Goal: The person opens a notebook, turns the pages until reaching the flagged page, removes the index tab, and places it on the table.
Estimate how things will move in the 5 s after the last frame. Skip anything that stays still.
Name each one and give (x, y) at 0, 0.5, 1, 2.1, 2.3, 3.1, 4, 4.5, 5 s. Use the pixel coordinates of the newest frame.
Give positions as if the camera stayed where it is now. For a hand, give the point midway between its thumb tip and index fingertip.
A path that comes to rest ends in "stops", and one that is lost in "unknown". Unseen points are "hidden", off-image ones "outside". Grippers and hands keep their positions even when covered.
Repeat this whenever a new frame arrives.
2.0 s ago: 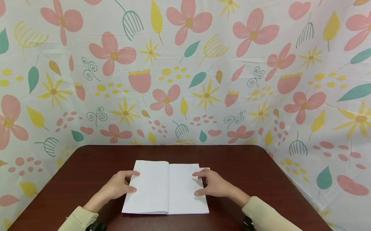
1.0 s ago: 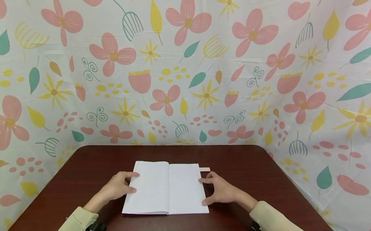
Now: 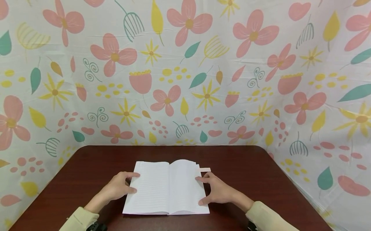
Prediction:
right hand: (203, 189) (201, 188) (198, 182) (193, 177) (191, 178) (180, 179) (171, 183) (167, 184) (167, 185)

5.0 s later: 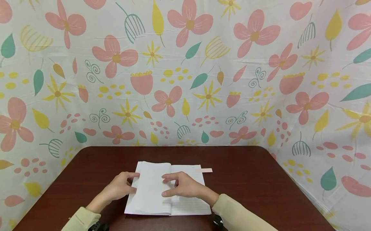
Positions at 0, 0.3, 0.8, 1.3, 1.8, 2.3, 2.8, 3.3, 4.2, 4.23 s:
left hand: (145, 184) (144, 183) (145, 183) (145, 182) (160, 174) (179, 181) (181, 188) (179, 191) stops
right hand: (168, 186) (168, 186) (168, 187) (172, 182) (198, 169) (207, 169) stops

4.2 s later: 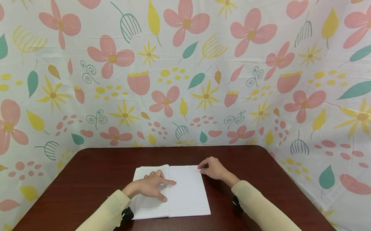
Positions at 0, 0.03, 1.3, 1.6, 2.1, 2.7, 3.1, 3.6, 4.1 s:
pale pink index tab: (201, 170) (201, 170) (200, 170) (201, 170) (208, 171) (219, 175) stops
right hand: (205, 170) (205, 170) (206, 169) (206, 171) (213, 171) (225, 174) stops

